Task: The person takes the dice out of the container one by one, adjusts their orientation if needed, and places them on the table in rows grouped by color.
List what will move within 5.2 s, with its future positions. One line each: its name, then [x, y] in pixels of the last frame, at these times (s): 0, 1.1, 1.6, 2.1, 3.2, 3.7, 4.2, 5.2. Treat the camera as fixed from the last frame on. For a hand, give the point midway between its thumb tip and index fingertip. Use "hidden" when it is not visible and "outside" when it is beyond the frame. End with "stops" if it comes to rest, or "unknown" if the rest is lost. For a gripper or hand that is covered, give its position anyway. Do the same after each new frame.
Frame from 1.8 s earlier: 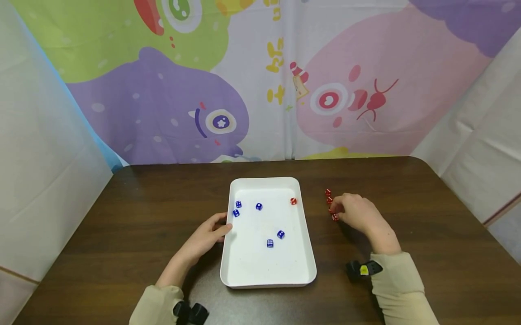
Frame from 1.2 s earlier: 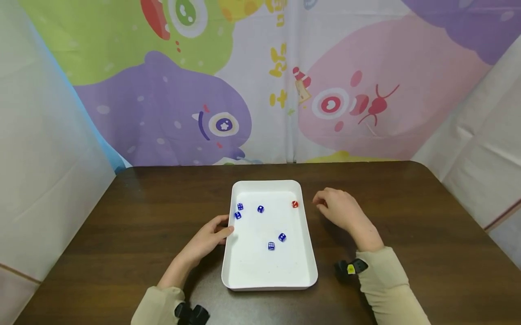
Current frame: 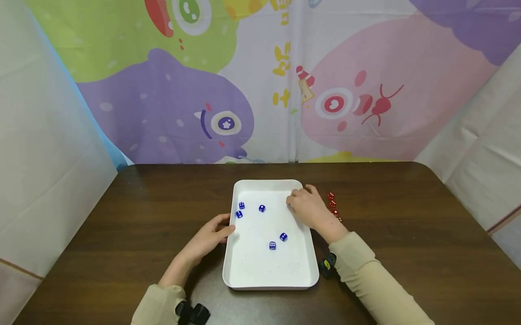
red die: hidden hidden [293, 211] [303, 212] [328, 211] [333, 217] [340, 226] [341, 230]
right hand: [285, 203] [287, 205] [288, 208] [294, 210] [319, 208] [326, 215] [334, 224] [335, 224]

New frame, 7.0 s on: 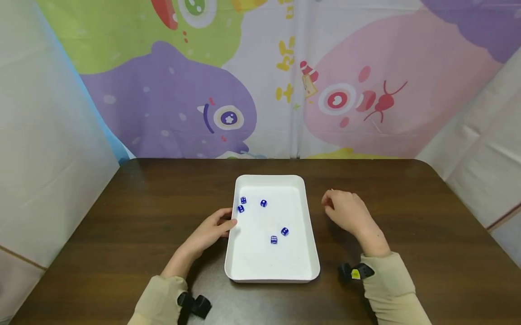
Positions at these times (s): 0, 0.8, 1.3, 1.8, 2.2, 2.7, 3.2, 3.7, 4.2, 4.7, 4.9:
blue die: [285, 231] [285, 231] [286, 232] [287, 231] [294, 221] [299, 212] [312, 198] [328, 194] [338, 191] [342, 190] [343, 191]
right hand: [320, 203] [283, 225] [282, 228] [284, 228] [291, 221] [295, 211] [306, 198] [321, 194] [332, 189] [336, 187] [336, 187]

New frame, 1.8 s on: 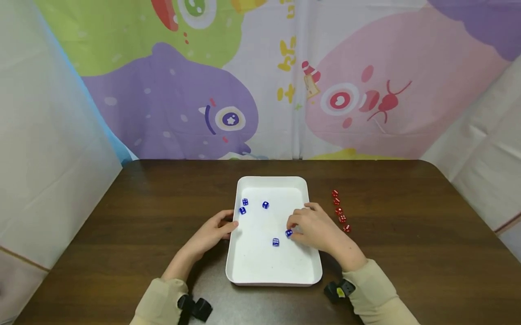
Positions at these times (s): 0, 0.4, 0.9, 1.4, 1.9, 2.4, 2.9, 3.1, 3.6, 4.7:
blue die: [289, 233] [296, 223] [301, 214] [315, 199] [331, 195] [341, 193] [345, 191] [346, 192] [346, 192] hidden
right hand: [286, 230] [293, 222] [297, 213] [309, 200] [324, 195] [334, 190] [339, 189] [339, 189] [339, 191] [328, 193]

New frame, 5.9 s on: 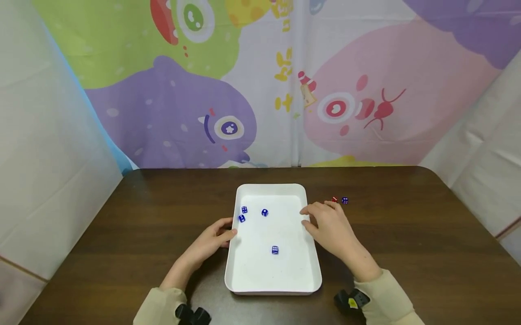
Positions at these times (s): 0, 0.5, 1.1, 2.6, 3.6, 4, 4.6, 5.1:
blue die: [275, 250] [275, 250] [275, 251] [288, 235] [308, 215] [315, 208] [323, 201] [336, 200]
right hand: [298, 215] [278, 235] [271, 250] [282, 234] [302, 214] [306, 206] [314, 199] [327, 198]

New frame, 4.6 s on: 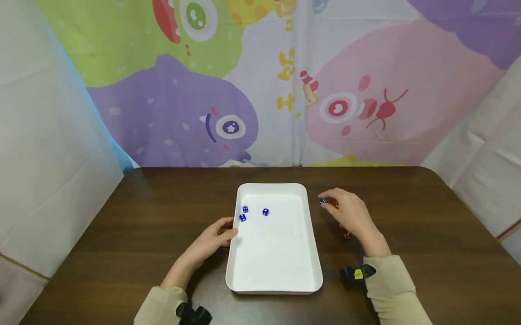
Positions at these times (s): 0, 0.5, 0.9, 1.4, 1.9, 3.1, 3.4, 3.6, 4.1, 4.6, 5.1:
blue die: [324, 200] [338, 200] [345, 202] [349, 204] stops
right hand: [315, 198] [329, 198] [338, 200] [341, 203] [341, 204] [340, 198] [335, 195] [333, 193] [306, 187] [280, 190] [266, 197]

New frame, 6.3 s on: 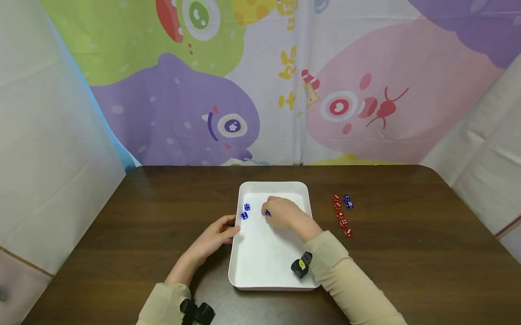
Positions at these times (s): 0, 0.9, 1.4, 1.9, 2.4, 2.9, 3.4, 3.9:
blue die: [268, 213] [272, 209] [278, 205] [291, 205] [303, 202] [327, 200] [339, 199] [349, 204]
right hand: [262, 212] [267, 208] [272, 204] [283, 205] [294, 203] [315, 200] [331, 197] [340, 201]

